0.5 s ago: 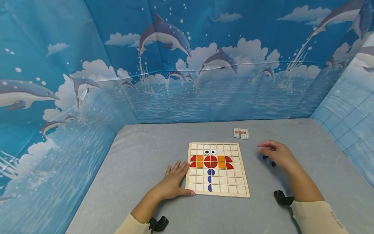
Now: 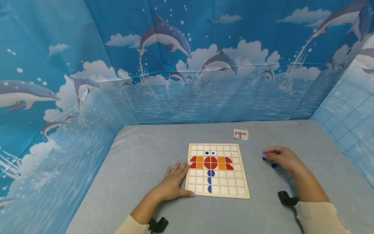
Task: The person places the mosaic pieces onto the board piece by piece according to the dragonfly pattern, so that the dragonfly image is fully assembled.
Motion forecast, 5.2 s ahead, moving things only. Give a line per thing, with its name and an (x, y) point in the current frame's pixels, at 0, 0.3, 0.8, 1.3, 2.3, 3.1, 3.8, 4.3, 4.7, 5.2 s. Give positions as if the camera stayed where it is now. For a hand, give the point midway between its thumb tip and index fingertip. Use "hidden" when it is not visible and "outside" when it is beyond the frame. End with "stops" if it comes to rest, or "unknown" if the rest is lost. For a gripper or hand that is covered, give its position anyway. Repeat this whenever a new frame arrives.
blue semicircle mosaic piece: (264, 159) (264, 158) (264, 158) (264, 154) (239, 161) (218, 180) (213, 180) stops
right hand: (270, 153) (270, 156) (270, 158) (270, 156) (244, 162) (224, 178) (220, 179) (219, 179) (222, 172) (241, 160)

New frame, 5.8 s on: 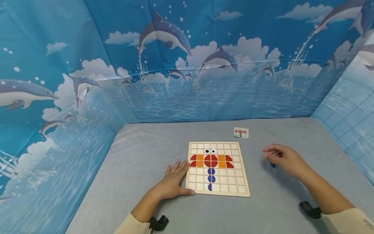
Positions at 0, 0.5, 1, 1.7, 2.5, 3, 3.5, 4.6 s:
blue semicircle mosaic piece: (273, 165) (273, 165) (274, 164) (270, 162) (243, 170) (230, 181) (220, 181) (214, 186)
right hand: (268, 154) (280, 159) (280, 163) (276, 164) (248, 171) (233, 179) (225, 181) (221, 185)

